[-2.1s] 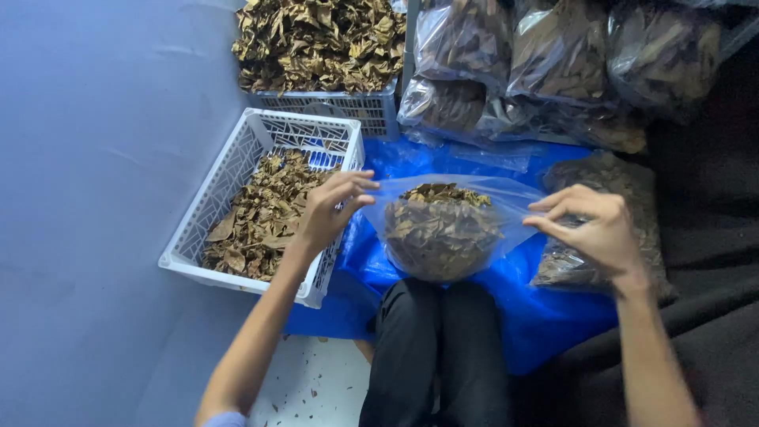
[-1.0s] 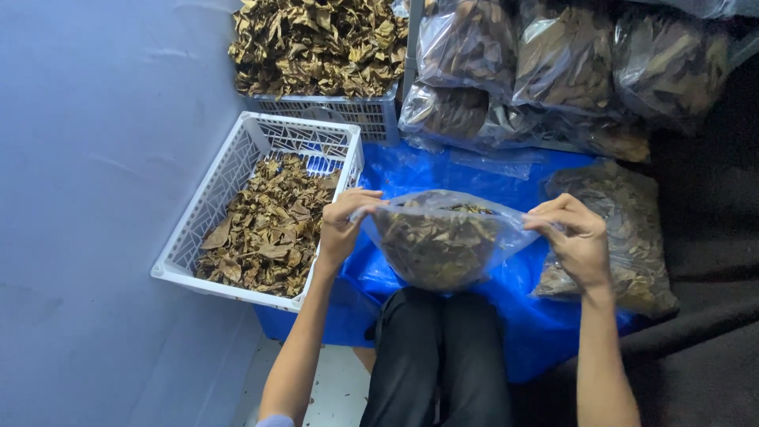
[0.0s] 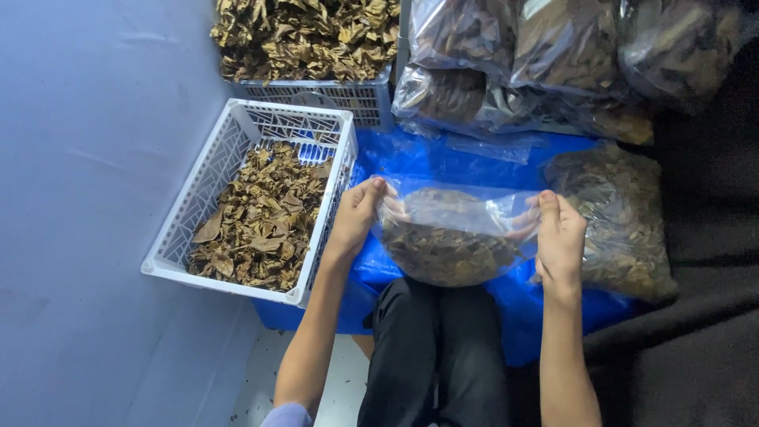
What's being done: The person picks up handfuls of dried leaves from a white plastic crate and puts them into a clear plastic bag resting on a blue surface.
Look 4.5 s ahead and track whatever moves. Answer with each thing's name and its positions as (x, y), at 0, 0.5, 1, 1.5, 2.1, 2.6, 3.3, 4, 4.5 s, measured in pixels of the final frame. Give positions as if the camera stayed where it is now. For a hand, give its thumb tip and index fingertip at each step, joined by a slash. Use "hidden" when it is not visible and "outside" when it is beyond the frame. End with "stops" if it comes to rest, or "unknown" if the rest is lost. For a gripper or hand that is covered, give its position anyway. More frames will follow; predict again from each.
left hand: (384, 173)/(393, 196) (389, 196)/(399, 210) (386, 199)/(403, 205) (412, 209)/(415, 215) (371, 188)/(383, 209) (391, 183)/(393, 206) (379, 179)/(392, 200) (395, 197)/(410, 201) (382, 221)/(404, 219)
right hand: (540, 187)/(519, 201) (565, 197)/(538, 205) (570, 210)/(546, 211) (567, 207)/(541, 208) (583, 205)/(547, 202) (537, 200)/(521, 201) (573, 189)/(549, 190) (517, 204)/(504, 195) (514, 231)/(493, 225)

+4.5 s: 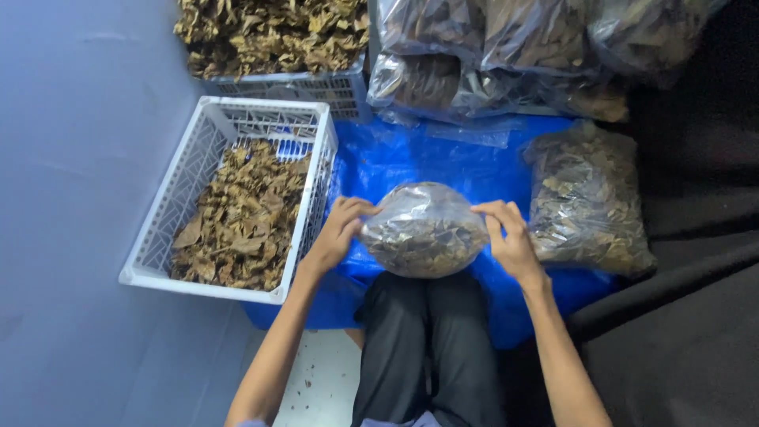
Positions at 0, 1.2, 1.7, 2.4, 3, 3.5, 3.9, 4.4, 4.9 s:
clear plastic bag filled with dried leaves: (423, 231) (659, 143) (654, 151) (640, 148) (641, 147) (648, 150) (640, 147) stops
left hand: (358, 216)/(381, 212) (671, 68)/(613, 95) (623, 90)/(577, 123) (631, 84)/(572, 113) (622, 85)/(569, 112) (635, 89)/(566, 115) (529, 164)/(521, 154) (257, 329)/(250, 287) (326, 342)/(340, 317)
right hand: (491, 215)/(469, 211) (726, 50)/(730, 88) (657, 96)/(687, 77) (656, 98)/(684, 77) (656, 94)/(679, 75) (689, 92)/(720, 67) (709, 161)/(739, 124) (459, 214)/(456, 196) (471, 117)/(470, 127)

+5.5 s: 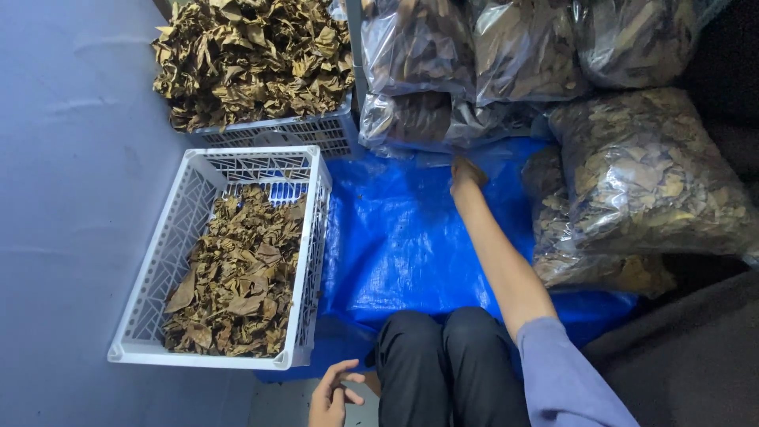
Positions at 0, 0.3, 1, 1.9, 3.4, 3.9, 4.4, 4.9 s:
empty clear plastic bag: (460, 158) (463, 194) (463, 242) (434, 314) (428, 321) (429, 327) (431, 315) (426, 311)
left hand: (338, 398)/(355, 365) (348, 390)/(363, 364) (417, 357)/(426, 338) (360, 296)/(346, 271) outside/(375, 381) outside/(385, 404) (393, 420)/(382, 401) (392, 410)/(377, 391)
right hand: (459, 158)/(464, 159) (462, 224)/(462, 222) (478, 275)/(477, 266) outside (519, 409)/(509, 381) (524, 407)/(519, 394) (522, 394)/(518, 382) (508, 383)/(506, 373)

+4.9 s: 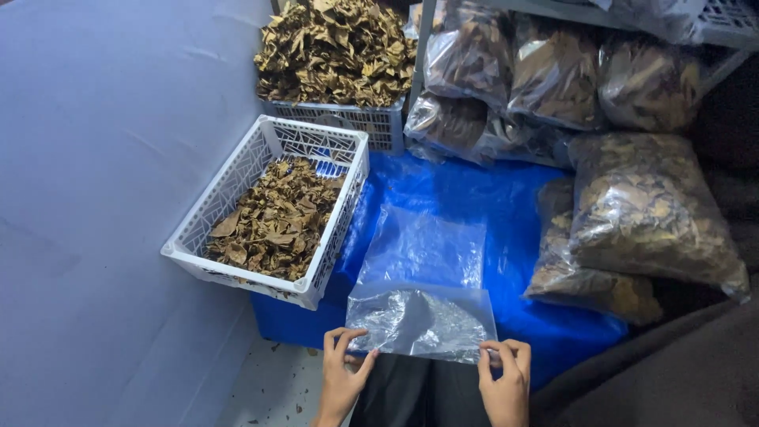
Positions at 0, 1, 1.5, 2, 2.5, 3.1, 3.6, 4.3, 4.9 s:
empty clear plastic bag: (423, 285) (430, 282) (434, 286) (432, 271) (432, 267) (441, 273) (432, 274) (430, 266) (437, 267)
left hand: (376, 354)/(367, 334) (385, 309)/(385, 308) (366, 312)/(369, 306) (374, 261)/(385, 272) (371, 242)/(377, 251) (369, 255)/(380, 256) (407, 289)/(378, 256) (393, 252)/(396, 268) (385, 283)/(400, 243)
right hand: (483, 360)/(482, 351) (517, 331)/(516, 320) (508, 330)/(513, 328) (487, 293)/(486, 285) (506, 275)/(499, 265) (525, 256)/(522, 252) (466, 300)/(491, 273) (486, 265)/(471, 273) (485, 283)/(478, 242)

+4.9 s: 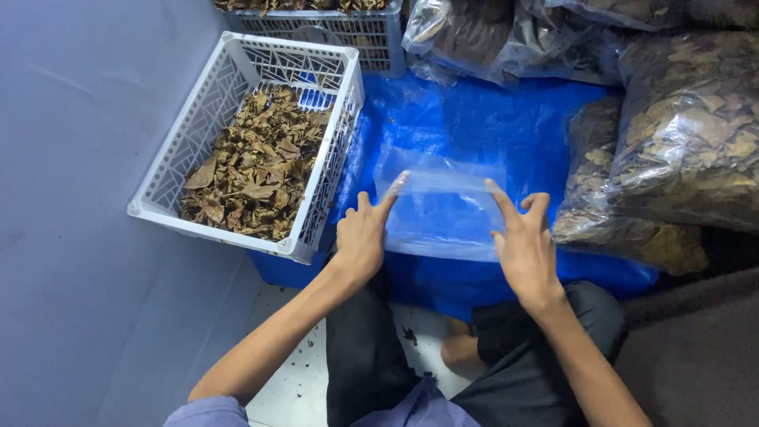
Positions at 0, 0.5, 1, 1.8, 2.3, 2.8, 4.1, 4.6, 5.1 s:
empty clear plastic bag: (441, 211) (436, 237) (432, 236) (434, 211) (433, 186) (441, 198) (438, 230) (441, 219) (447, 192)
left hand: (381, 230)/(398, 185) (381, 232)/(394, 233) (363, 234)/(369, 241) (391, 231)/(385, 202) (389, 211)/(372, 167) (389, 214)/(385, 180) (381, 204)/(380, 206) (399, 209)/(389, 198) (391, 190)/(390, 153)
right hand: (498, 234)/(493, 187) (511, 232)/(516, 224) (512, 262)/(507, 254) (450, 229)/(472, 204) (474, 216)/(489, 181) (477, 221)/(489, 178) (490, 215)/(482, 230) (468, 230)/(503, 217) (482, 212)/(495, 190)

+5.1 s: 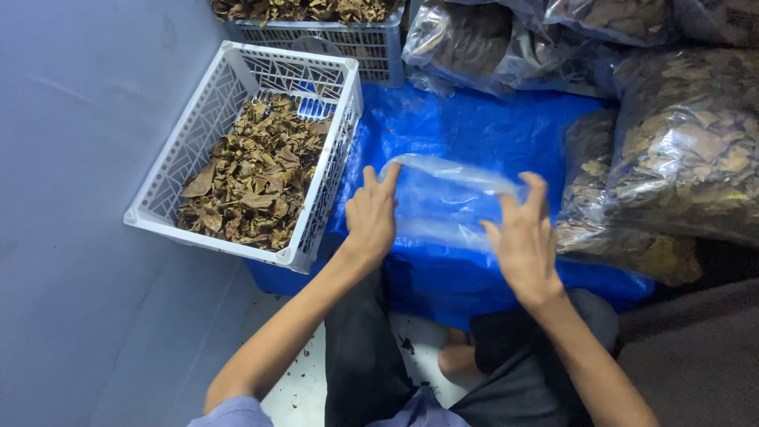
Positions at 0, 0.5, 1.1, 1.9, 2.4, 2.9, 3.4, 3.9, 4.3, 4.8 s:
empty clear plastic bag: (451, 204) (454, 212) (453, 269) (447, 249) (448, 225) (450, 219) (452, 217) (456, 228) (448, 228) (446, 245)
left hand: (395, 201)/(394, 164) (386, 227)/(398, 189) (389, 230)/(398, 223) (380, 202)/(378, 209) (391, 211)/(392, 212) (416, 230)/(399, 189) (395, 218)/(395, 183) (405, 230)/(412, 199) (395, 225)/(402, 217) (409, 230)/(412, 217)
right hand: (487, 225)/(499, 204) (484, 233)/(513, 208) (524, 240)/(532, 294) (536, 226)/(496, 220) (502, 239)/(521, 235) (458, 254)/(484, 210) (507, 228)/(495, 223) (487, 243)/(497, 221) (495, 235)/(483, 227) (489, 239)/(511, 263)

